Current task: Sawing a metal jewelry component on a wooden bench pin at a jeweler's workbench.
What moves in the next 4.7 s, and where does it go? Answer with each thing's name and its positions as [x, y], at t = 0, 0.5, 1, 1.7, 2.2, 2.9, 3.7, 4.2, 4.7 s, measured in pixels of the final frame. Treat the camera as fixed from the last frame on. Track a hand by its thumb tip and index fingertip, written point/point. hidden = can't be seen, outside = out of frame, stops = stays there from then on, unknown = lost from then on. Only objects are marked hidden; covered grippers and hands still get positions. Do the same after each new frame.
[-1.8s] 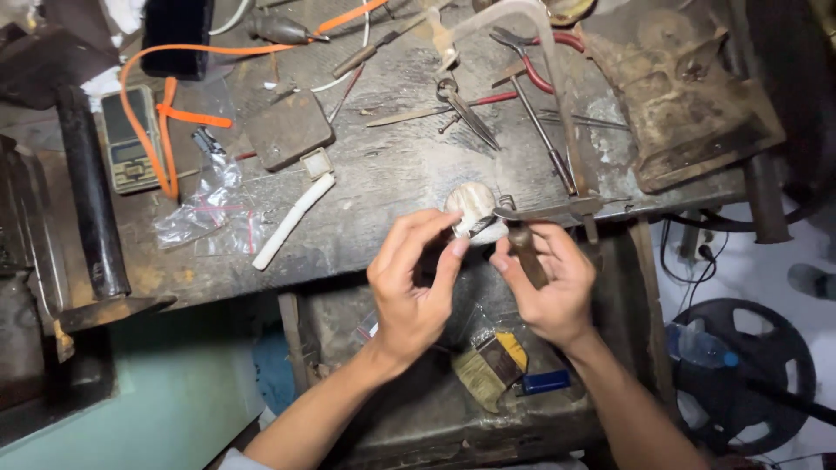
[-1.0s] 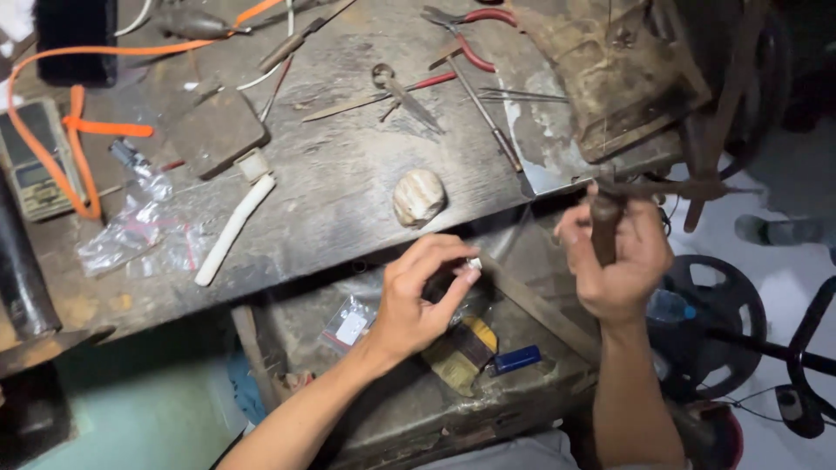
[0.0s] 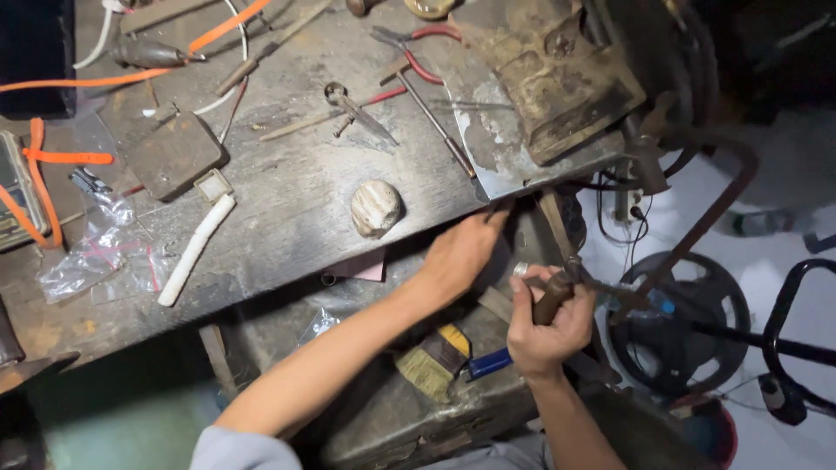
jeweler's frame saw: [666, 261] [659, 242] [651, 241] [640, 229] [631, 226] [581, 179] [510, 165] [481, 166] [463, 185]
small silver ring: [521, 270] [515, 267] [513, 270] [504, 269] [502, 269] [447, 256] [375, 252] [306, 238] [301, 244]
left hand: [479, 232]/[500, 212] [487, 233]/[491, 236] [331, 223]/[335, 205] [337, 229]/[337, 203] [319, 241]/[354, 224] [397, 277]/[388, 268] [381, 258]/[355, 216] [313, 244]/[297, 209] [324, 295]/[315, 272]
right hand: [518, 280]/[552, 273] [512, 279]/[542, 272] [511, 279]/[542, 270] [502, 277]/[533, 267] [500, 277]/[528, 266] [454, 268]/[471, 246] [425, 261]/[441, 236] [415, 267]/[426, 244] [405, 285]/[413, 268]

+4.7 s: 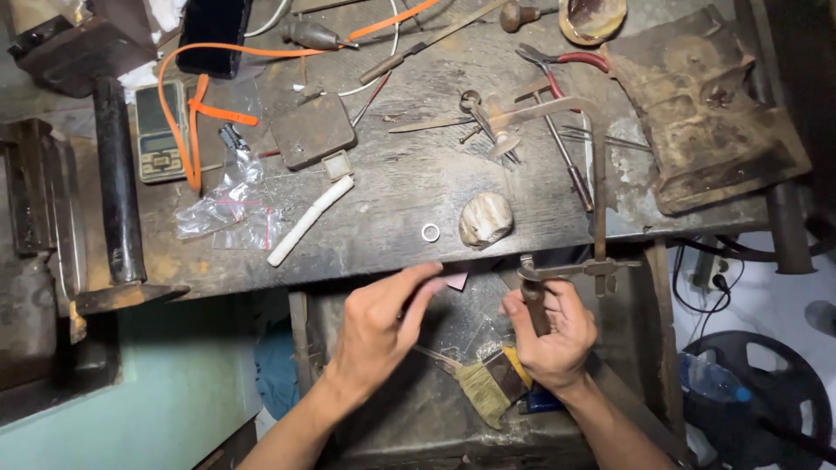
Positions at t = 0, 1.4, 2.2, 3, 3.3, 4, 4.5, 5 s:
jeweler's frame saw: [600, 222] [464, 270] [556, 215] [535, 248] [520, 257] [520, 266] [528, 279] [511, 249]
white wax stick: [310, 219] [338, 252] [311, 221] stops
left hand: [439, 290]/[437, 266] [341, 245]/[344, 230] [488, 223]/[481, 209] [486, 222]/[485, 203] [484, 224]/[483, 212] [483, 219]/[478, 222] [485, 219]/[480, 223] [482, 218]/[474, 229]
right hand: [507, 301]/[521, 287] [475, 330]/[488, 311] [516, 298]/[544, 264] [526, 323]/[545, 296] [523, 323]/[529, 306] [524, 327]/[528, 316] [540, 340]/[531, 330] [515, 316]/[517, 297]

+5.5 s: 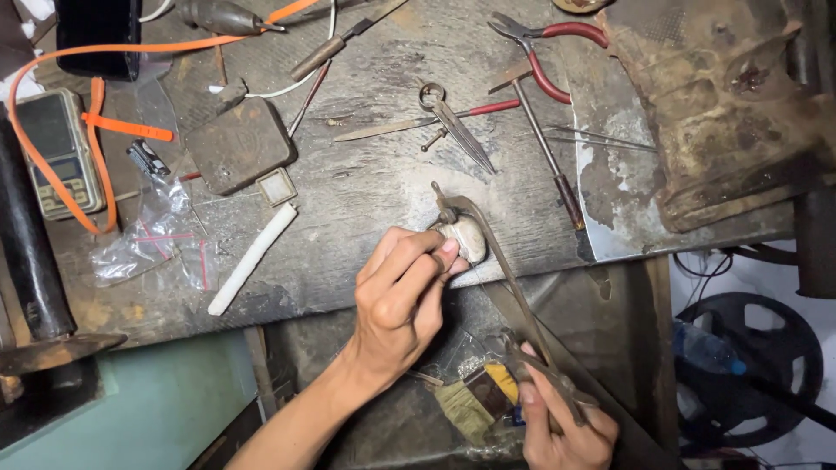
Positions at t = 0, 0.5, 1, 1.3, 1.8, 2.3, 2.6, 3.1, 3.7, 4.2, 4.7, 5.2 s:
jeweler's frame saw: [520, 300] [499, 260] [513, 291] [506, 277] [502, 268] [489, 257] [489, 260] [510, 291] [490, 264] [511, 292] [491, 259] [503, 269]
left hand: [456, 252]/[448, 267] [454, 252]/[447, 263] [455, 255]/[448, 263] [455, 255]/[449, 256] [452, 257]/[447, 254] [443, 262]/[447, 253] [443, 262]/[447, 253] [444, 261]/[447, 255] [446, 262]/[448, 254] [446, 259]/[448, 256] [446, 259]/[449, 257] [452, 256]/[449, 250]
right hand: [532, 373]/[525, 359] [503, 342]/[508, 315] [518, 365]/[522, 346] [517, 364]/[525, 343] [522, 353]/[525, 330] [512, 339]/[511, 316] [512, 343]/[513, 319] [532, 368]/[533, 349] [514, 345]/[514, 322] [535, 361]/[533, 341] [515, 336]/[512, 313] [529, 346]/[529, 325]

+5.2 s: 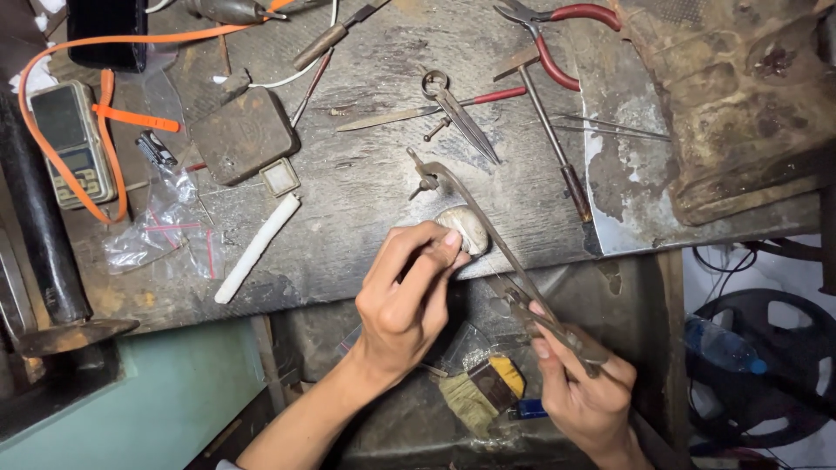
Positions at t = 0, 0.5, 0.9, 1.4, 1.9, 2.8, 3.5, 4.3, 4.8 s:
jeweler's frame saw: [512, 261] [503, 255] [492, 254] [510, 280] [496, 257] [517, 283] [519, 282] [501, 259] [515, 275]
right hand: [536, 341]/[536, 319] [535, 336]/[533, 316] [522, 329]/[519, 308] [543, 347]/[538, 329] [523, 331]/[524, 309] [541, 353]/[540, 335] [547, 357]/[544, 339] [528, 335]/[526, 312] [538, 341]/[533, 319]

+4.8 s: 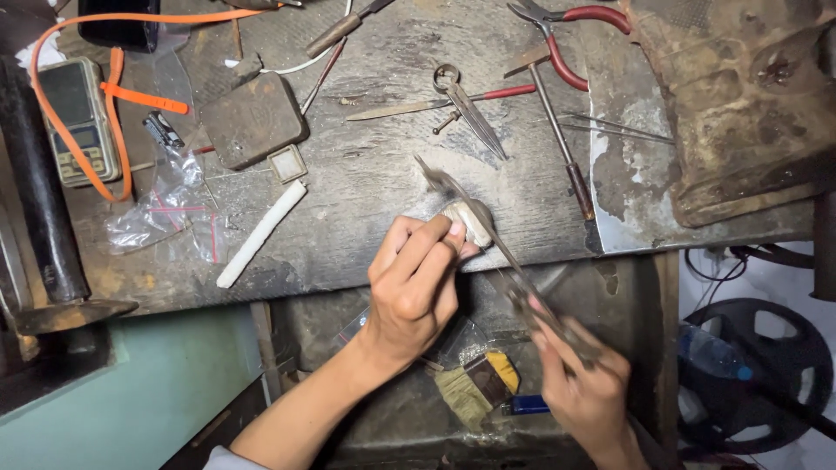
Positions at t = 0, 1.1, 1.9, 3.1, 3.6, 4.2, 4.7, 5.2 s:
jeweler's frame saw: [516, 268] [501, 260] [498, 257] [512, 261] [534, 293] [521, 269] [528, 283] [516, 258]
left hand: [455, 242]/[459, 241] [466, 240]/[467, 237] [461, 237]/[462, 243] [465, 241]/[463, 256] stops
right hand: [536, 333]/[533, 311] [517, 346]/[532, 325] [512, 339]/[529, 321] [519, 340]/[520, 323] [553, 382]/[547, 355] [536, 361]/[536, 341] [544, 371]/[547, 351] [533, 352]/[535, 326]

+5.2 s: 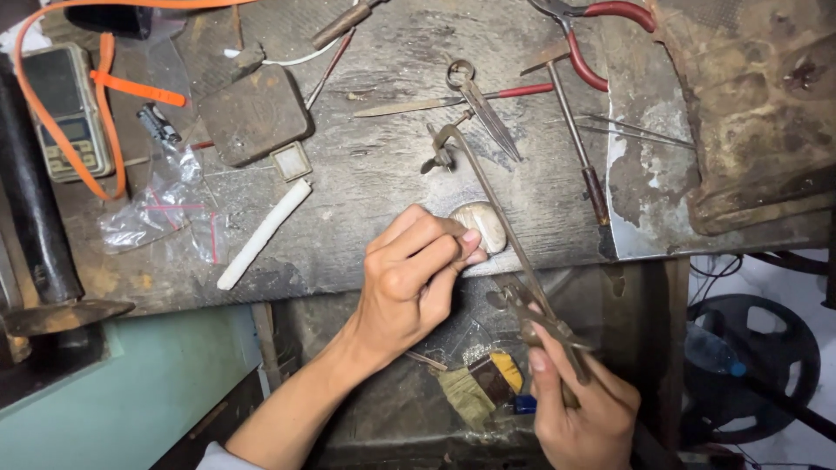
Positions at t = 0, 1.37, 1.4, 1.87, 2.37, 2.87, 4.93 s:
jeweler's frame saw: [520, 255] [552, 270] [540, 270] [458, 279] [550, 265] [546, 255] [570, 231]
white wax stick: [264, 234] [298, 223] [320, 237] [349, 265] [236, 215] stops
left hand: [475, 243]/[475, 253] [303, 238]/[307, 215] [317, 248]/[321, 224] [356, 265]/[365, 238] outside outside unknown
right hand: [537, 351]/[539, 326] [530, 376]/[541, 352] [523, 377]/[535, 350] [494, 371]/[503, 365] [529, 353]/[538, 335] [530, 347]/[538, 330] [534, 325]/[546, 310]

